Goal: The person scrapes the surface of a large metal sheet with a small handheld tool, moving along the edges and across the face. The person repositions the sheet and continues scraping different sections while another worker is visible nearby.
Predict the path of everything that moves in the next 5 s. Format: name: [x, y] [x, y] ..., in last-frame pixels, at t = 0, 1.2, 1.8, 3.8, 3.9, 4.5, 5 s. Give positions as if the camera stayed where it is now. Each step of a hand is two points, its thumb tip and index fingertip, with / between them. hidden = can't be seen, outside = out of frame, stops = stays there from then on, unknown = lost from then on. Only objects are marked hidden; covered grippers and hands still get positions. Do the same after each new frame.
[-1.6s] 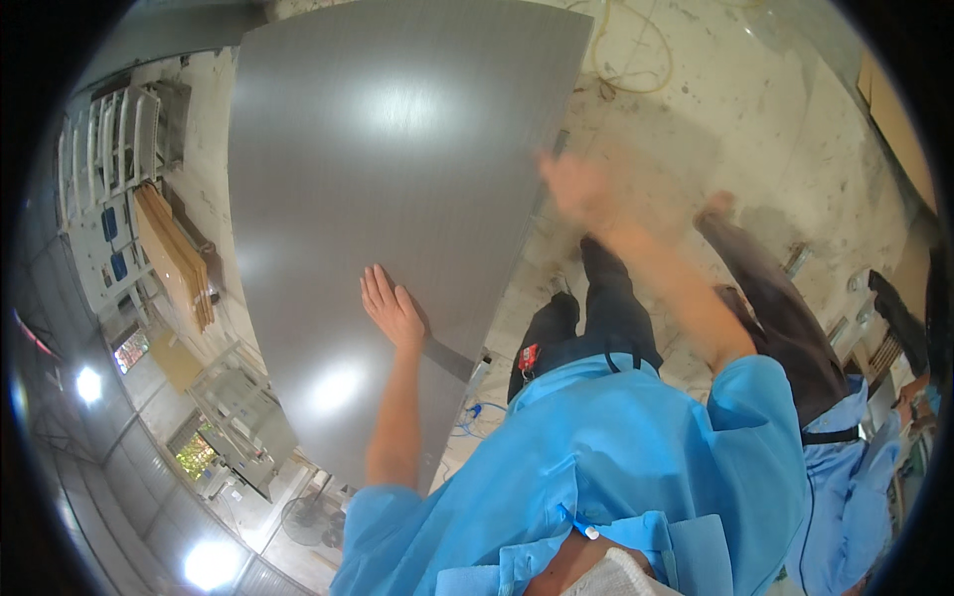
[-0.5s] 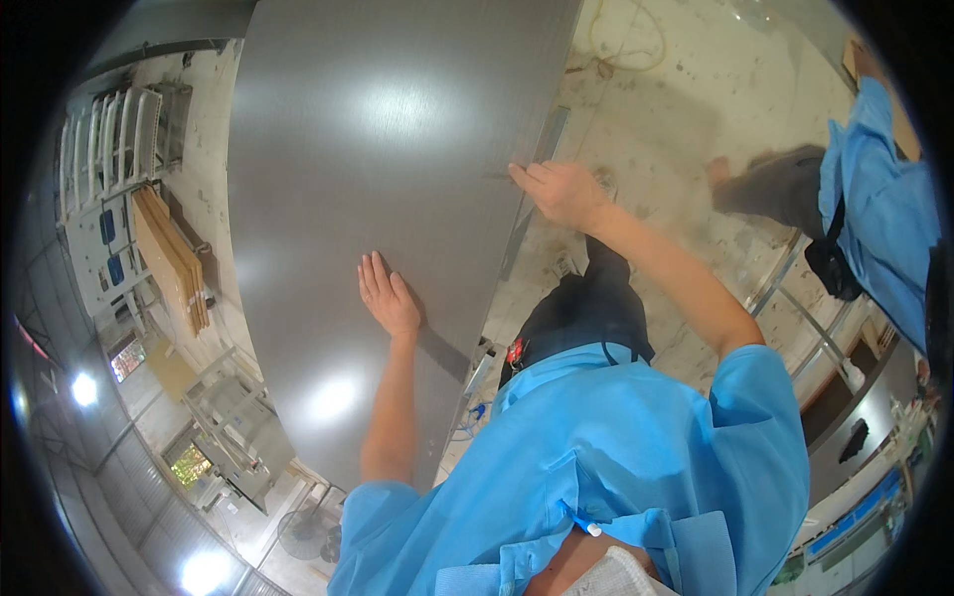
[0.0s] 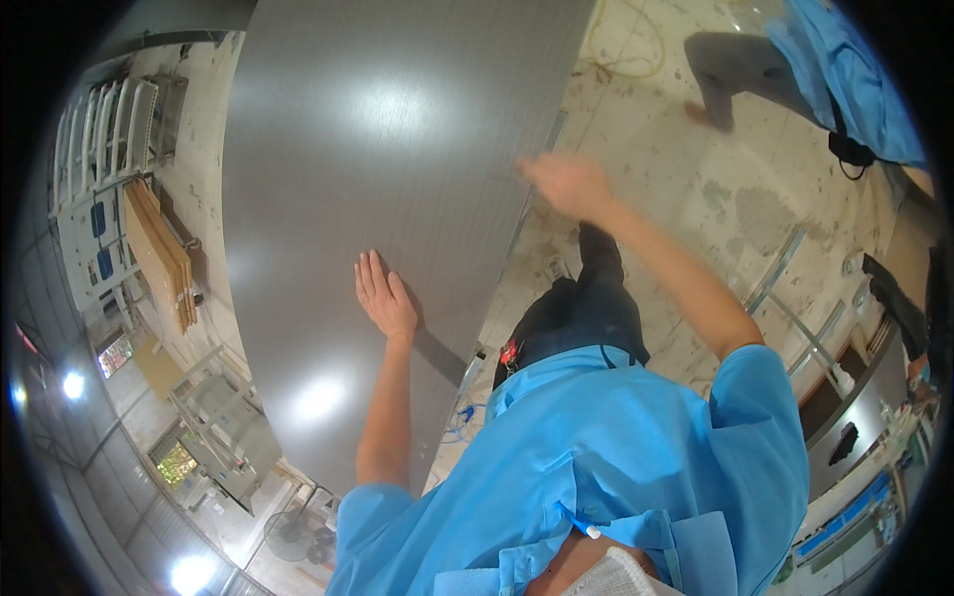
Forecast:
small flat metal scraper blade: [516, 170] [538, 151] [538, 148] hidden hidden [714, 11] outside
left hand: [393, 274]/[373, 253] [520, 149]/[518, 144] [516, 149]/[517, 144] [458, 256]/[436, 232] [468, 241]/[446, 215] outside outside
right hand: [545, 161]/[531, 145] [567, 162]/[560, 154] [568, 160]/[560, 150] [589, 170]/[602, 184] [604, 153]/[615, 168] [717, 18]/[712, 26] outside

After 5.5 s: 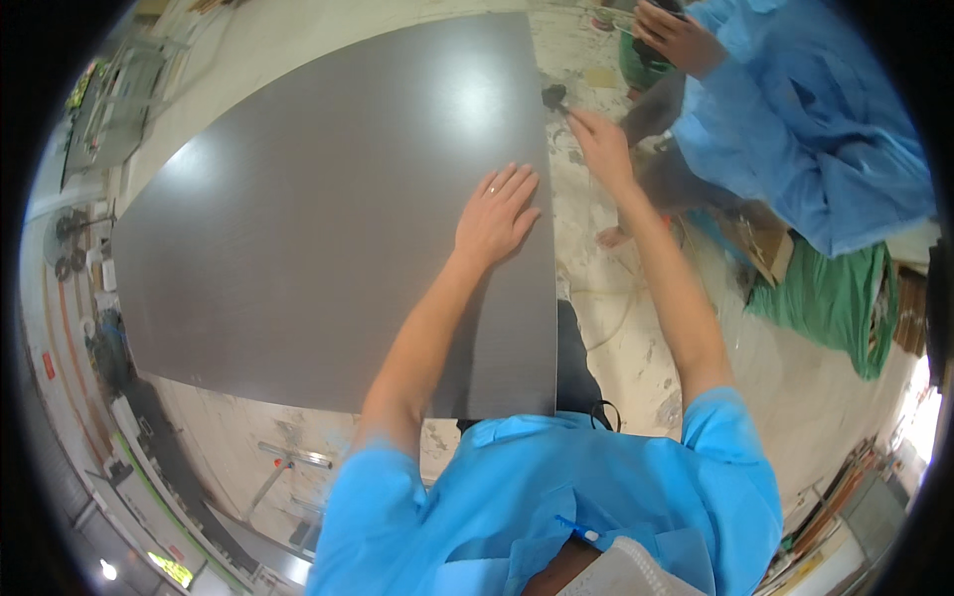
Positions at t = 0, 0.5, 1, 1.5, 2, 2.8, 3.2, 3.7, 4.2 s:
small flat metal scraper blade: [559, 106] [508, 16] [529, 160] [512, 13] [525, 99] [533, 209] [536, 254] [535, 279] [534, 311]
left hand: [535, 208]/[537, 175] [521, 209]/[520, 182] [518, 211]/[518, 184] [518, 214]/[518, 187] [508, 208]/[505, 185] [363, 297]/[337, 294] [378, 315]/[352, 305] [402, 338]/[376, 325] [402, 326]/[373, 314]
right hand: [570, 117]/[568, 108] [527, 24]/[516, 13] [549, 134]/[530, 123] [525, 23]/[520, 16] [542, 103]/[526, 89] [558, 200]/[532, 189] [563, 250]/[537, 239] [558, 275]/[537, 264] [560, 308]/[537, 300]

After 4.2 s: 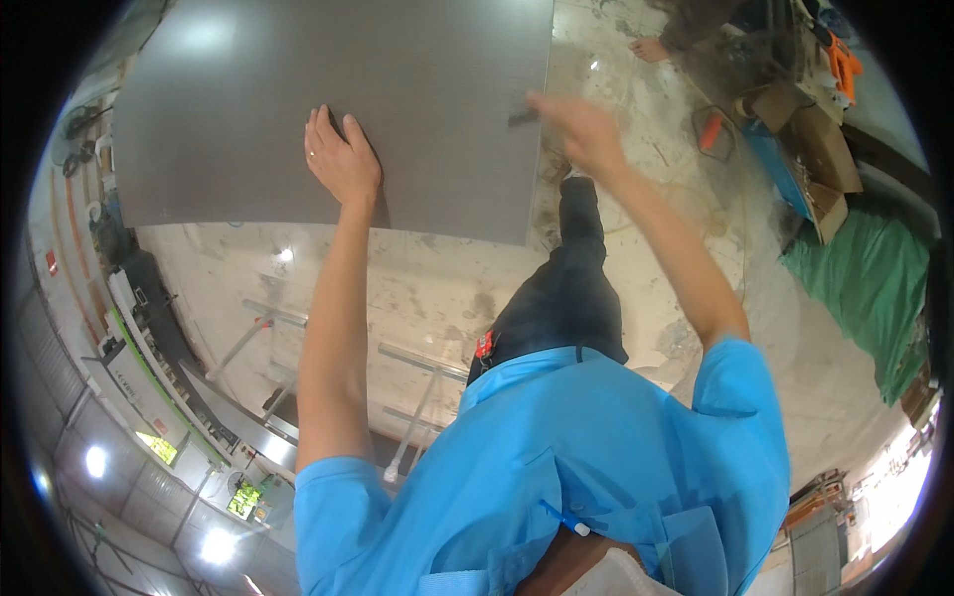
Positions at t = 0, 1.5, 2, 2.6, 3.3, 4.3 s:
small flat metal scraper blade: [523, 116] [642, 15] outside hidden hidden hidden
left hand: [350, 117]/[323, 106] outside [547, 37]/[545, 3] outside outside outside
right hand: [561, 124]/[527, 99] [641, 25]/[634, 20] outside unknown

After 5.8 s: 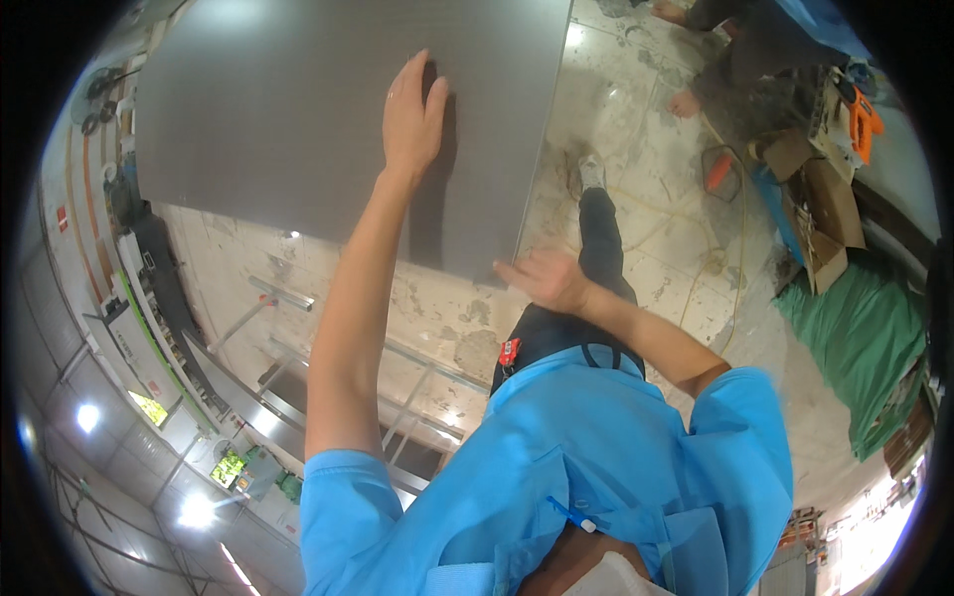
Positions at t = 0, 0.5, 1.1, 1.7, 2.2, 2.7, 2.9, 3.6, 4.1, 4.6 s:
small flat metal scraper blade: [492, 276] [613, 246] [679, 243] [666, 180] [595, 216] [281, 244] [282, 241] [349, 217] [568, 281] [404, 206]
left hand: [444, 82]/[423, 54] [523, 216]/[523, 179] outside [575, 145]/[582, 116] [373, 304]/[369, 291] [281, 262]/[285, 242] [278, 254]/[284, 248] [302, 212]/[315, 204] [347, 167]/[368, 152] [281, 84]/[290, 54]
right hand: [522, 280]/[500, 266] [615, 268]/[617, 255] [674, 256]/[672, 250] [664, 200]/[663, 199] [582, 221]/[577, 227] [287, 272]/[284, 233] [283, 267]/[281, 245] [336, 217]/[343, 214] [548, 274]/[571, 278] [416, 232]/[432, 214]

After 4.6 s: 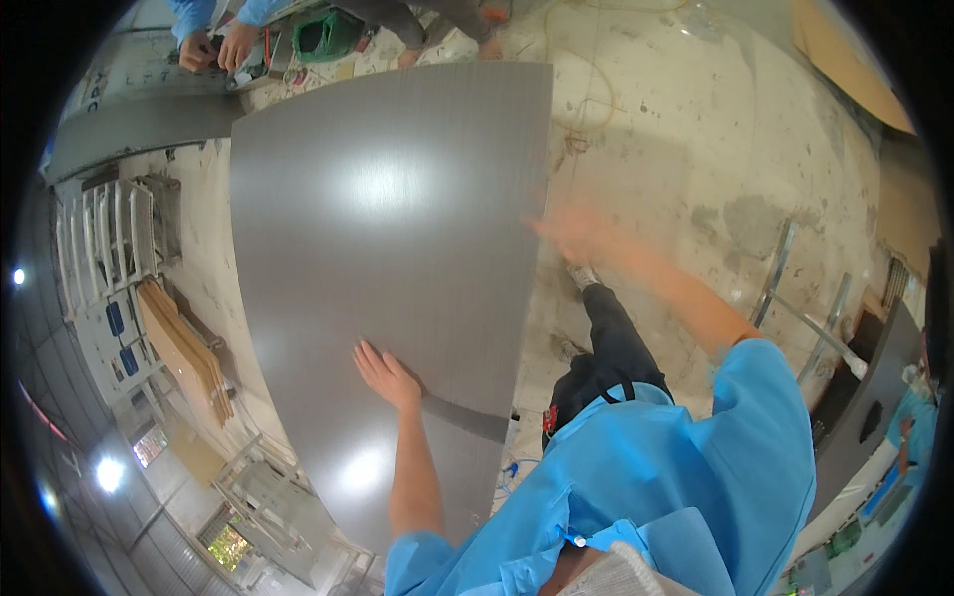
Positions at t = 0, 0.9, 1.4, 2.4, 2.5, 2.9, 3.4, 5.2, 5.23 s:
small flat metal scraper blade: [526, 225] [532, 107] [554, 53] [520, 260] hidden hidden hidden hidden hidden
left hand: [386, 353]/[363, 341] [384, 356]/[361, 345] [384, 355]/[361, 344] [386, 352]/[363, 340] [385, 351]/[362, 339] [385, 350]/[362, 339] [385, 346]/[362, 335] [412, 465]/[393, 458] [412, 465]/[393, 458]
right hand: [554, 212]/[536, 197] [555, 128]/[532, 107] [555, 67]/[553, 62] [550, 237]/[528, 221] [557, 205]/[536, 191] [556, 231]/[530, 209] [545, 269]/[526, 252] [519, 381]/[504, 370] [521, 358]/[508, 343]

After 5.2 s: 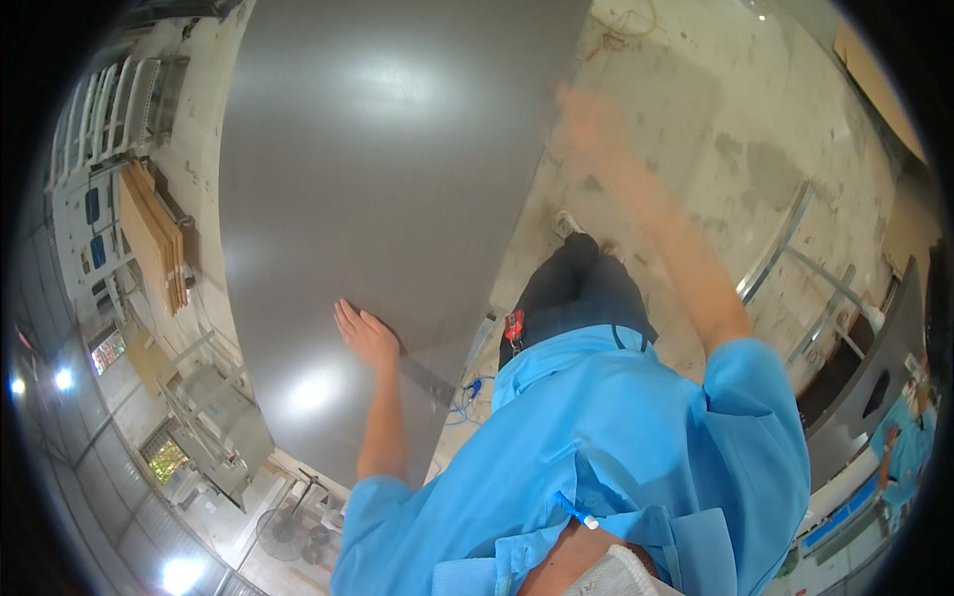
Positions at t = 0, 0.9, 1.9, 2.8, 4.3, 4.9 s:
small flat metal scraper blade: hidden [475, 297] hidden hidden [446, 405] [435, 430]
left hand: [363, 311]/[341, 299] [362, 298]/[340, 286] [365, 286]/[342, 276] [370, 401]/[353, 386] [368, 421]/[353, 410] [366, 416]/[351, 405]
right hand: [546, 138]/[534, 116] [502, 293]/[480, 280] [487, 332]/[472, 320] [490, 313]/[476, 298] [464, 403]/[447, 398] [451, 424]/[436, 419]

